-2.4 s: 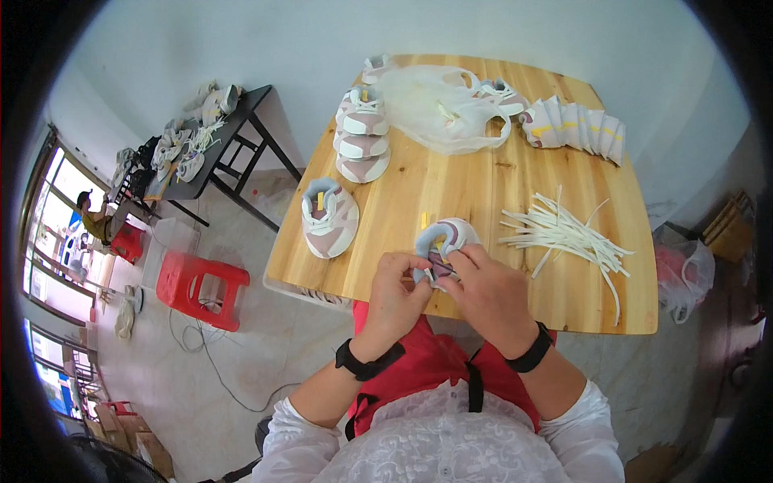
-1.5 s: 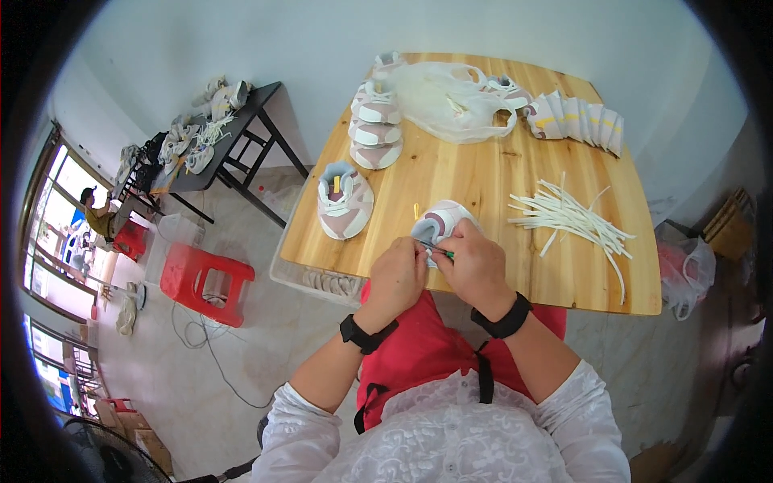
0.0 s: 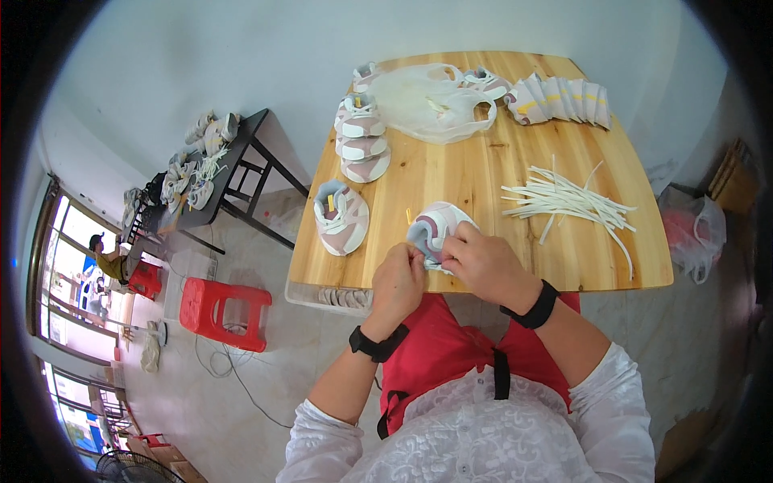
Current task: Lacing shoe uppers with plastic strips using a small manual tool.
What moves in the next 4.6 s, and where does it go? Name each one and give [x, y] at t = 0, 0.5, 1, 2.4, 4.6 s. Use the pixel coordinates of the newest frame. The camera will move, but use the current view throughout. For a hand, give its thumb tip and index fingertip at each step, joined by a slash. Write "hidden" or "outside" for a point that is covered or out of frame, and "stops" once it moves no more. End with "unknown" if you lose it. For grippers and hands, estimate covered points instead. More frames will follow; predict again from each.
white and mauve shoe upper: [440, 232] [440, 231] [437, 230] [458, 276] [452, 272]
green-handled lacing tool: [436, 252] [430, 254] [425, 255] [495, 246] [453, 232]
left hand: [420, 257]/[413, 257] [420, 259]/[415, 256] [416, 258]/[411, 255] [436, 246]/[441, 232] [441, 255]/[429, 249]
right hand: [449, 265]/[451, 258] [446, 260]/[450, 255] [440, 262]/[443, 255] [484, 251]/[488, 246] [452, 239]/[455, 236]

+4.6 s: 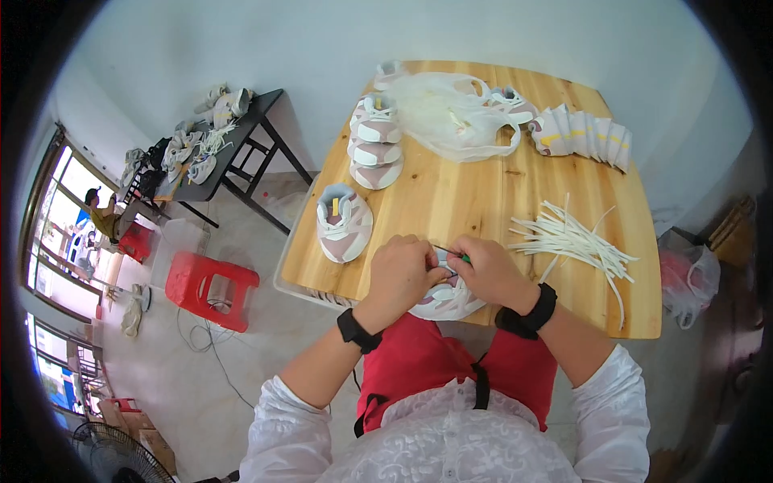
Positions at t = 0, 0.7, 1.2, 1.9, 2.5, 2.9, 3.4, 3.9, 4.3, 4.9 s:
green-handled lacing tool: [454, 254] [440, 247] [445, 247] [443, 254] [445, 262] [447, 262] [445, 258] [444, 259] [447, 254] [502, 253]
left hand: [439, 274]/[427, 267] [430, 263]/[424, 260] [430, 259]/[426, 260] [433, 260]/[425, 259] [432, 265]/[423, 263] [430, 260]/[424, 260] [432, 260]/[424, 259] [431, 259]/[424, 259] [432, 257]/[428, 255] [428, 267]/[434, 258]
right hand: [452, 260]/[455, 258] [448, 255]/[454, 249] [447, 254]/[455, 247] [455, 257]/[460, 256] [460, 264]/[463, 262] [466, 263]/[469, 260] [460, 264]/[462, 262] [459, 267]/[461, 262] [461, 265]/[463, 259] [481, 269]/[479, 265]

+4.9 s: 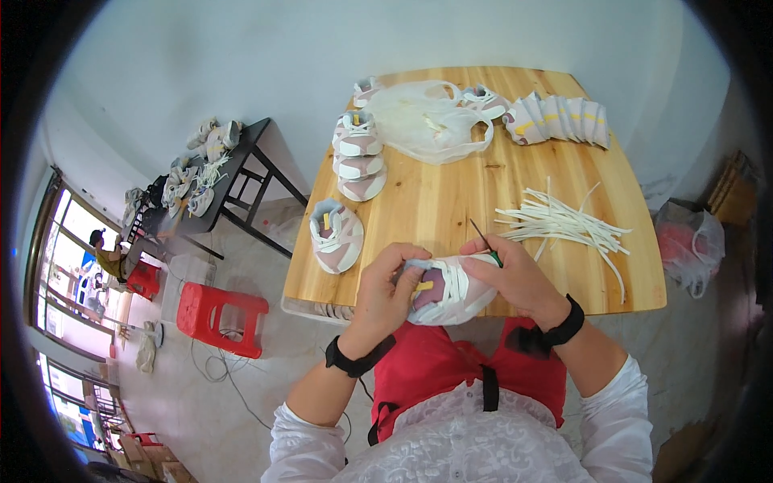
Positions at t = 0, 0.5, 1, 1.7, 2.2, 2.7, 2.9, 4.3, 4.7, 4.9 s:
white and mauve shoe upper: [449, 290] [444, 310] [442, 321] [446, 322] [448, 325] [452, 325] [450, 327] [454, 312] [460, 325] [460, 307]
green-handled lacing tool: [488, 245] [478, 268] [436, 283] [443, 282] [449, 281] [426, 285] [429, 283] [487, 255] [480, 255] [477, 221]
left hand: [418, 268]/[422, 258] [418, 286]/[417, 275] [427, 281]/[426, 273] [434, 280]/[430, 270] [430, 284]/[427, 276] [432, 285]/[432, 277] [432, 283]/[432, 274] [427, 305]/[434, 291] [427, 318]/[441, 273] [434, 311]/[450, 269]
right hand: [468, 262]/[468, 260] [468, 282]/[471, 260] [451, 292]/[457, 286] [447, 288]/[453, 272] [448, 288]/[449, 276] [451, 290]/[452, 282] [450, 287]/[452, 281] [465, 283]/[462, 266] [468, 283]/[454, 264] [455, 256]/[451, 236]

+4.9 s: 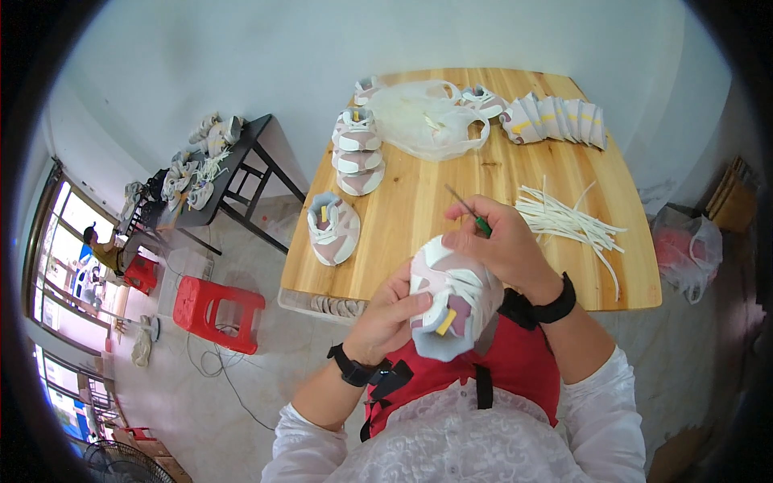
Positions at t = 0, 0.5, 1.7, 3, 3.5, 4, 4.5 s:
white and mauve shoe upper: [454, 297] [451, 305] [429, 279] [430, 287] [436, 290] [435, 282] [425, 284]
green-handled lacing tool: [472, 214] [490, 257] hidden [476, 291] [486, 261] [486, 267] [485, 270]
left hand: [428, 300]/[445, 260] [430, 329]/[449, 296] [426, 296]/[427, 272] [406, 294]/[415, 270] [411, 293]/[416, 271] [416, 296]/[416, 267] [410, 293]/[413, 265]
right hand: [450, 247]/[447, 228] [469, 266]/[471, 275] [464, 287]/[473, 268] [457, 292]/[475, 262] [458, 296]/[461, 277] [466, 275]/[462, 258] [458, 283]/[468, 264]

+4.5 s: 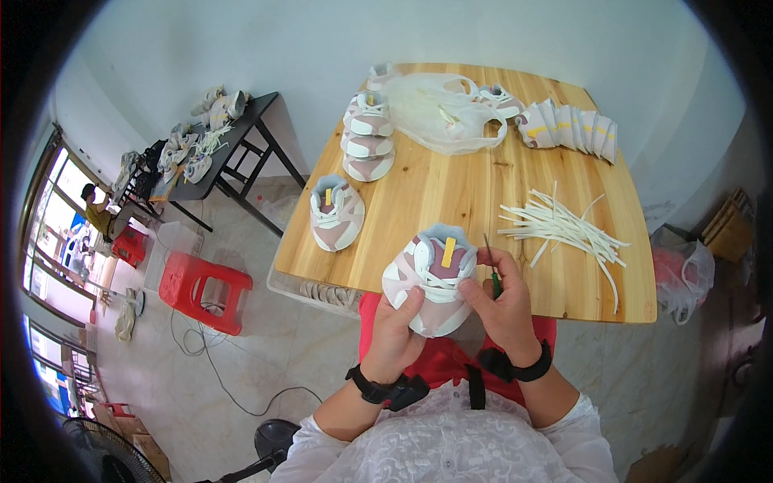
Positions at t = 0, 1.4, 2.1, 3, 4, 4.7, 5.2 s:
white and mauve shoe upper: [431, 279] [418, 282] [422, 271] [413, 295] [414, 299] [408, 293] [406, 308]
green-handled lacing tool: [493, 270] [475, 278] hidden [466, 289] [473, 308] [465, 326] [457, 359]
left hand: [416, 287]/[420, 259] [386, 282]/[407, 251] [396, 275]/[409, 248] [397, 281]/[412, 259] [427, 328]/[417, 279] [415, 329]/[392, 288] [424, 334]/[401, 292]
right hand: [465, 281]/[475, 262] [452, 274]/[451, 255] [456, 265]/[451, 249] [448, 296]/[446, 274] [458, 313]/[459, 296] [450, 332]/[452, 316] [453, 350]/[447, 342]

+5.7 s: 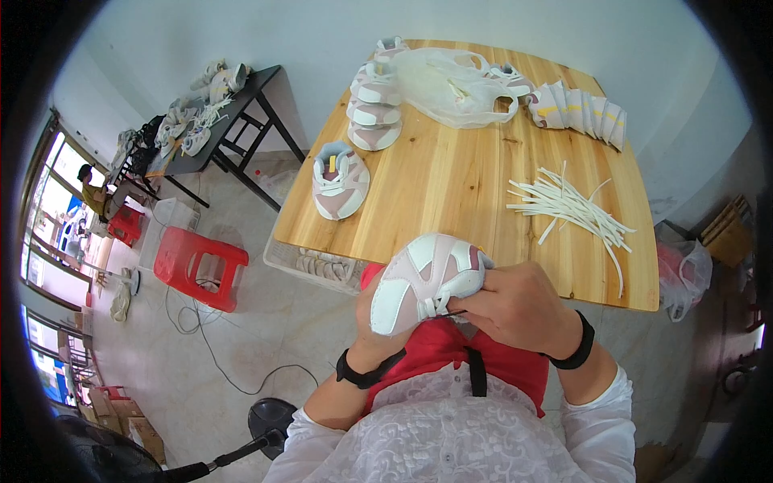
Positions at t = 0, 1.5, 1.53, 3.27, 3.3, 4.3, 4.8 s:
white and mauve shoe upper: [425, 283] [428, 283] [428, 282] [430, 283] [429, 282] [433, 277] [418, 234]
green-handled lacing tool: [453, 314] [459, 307] [459, 307] [466, 283] [466, 281] [469, 279] [465, 225]
left hand: [432, 303]/[412, 263] [384, 288]/[410, 253] [393, 287]/[412, 253] [423, 287]/[428, 264] [424, 287]/[428, 264] [436, 282]/[433, 258] [390, 213]/[418, 202]
right hand: [468, 309]/[462, 304] [476, 310]/[468, 297] [476, 308]/[466, 296] [449, 287]/[450, 277] [449, 288]/[450, 277] [452, 289]/[455, 275] [455, 239]/[448, 209]

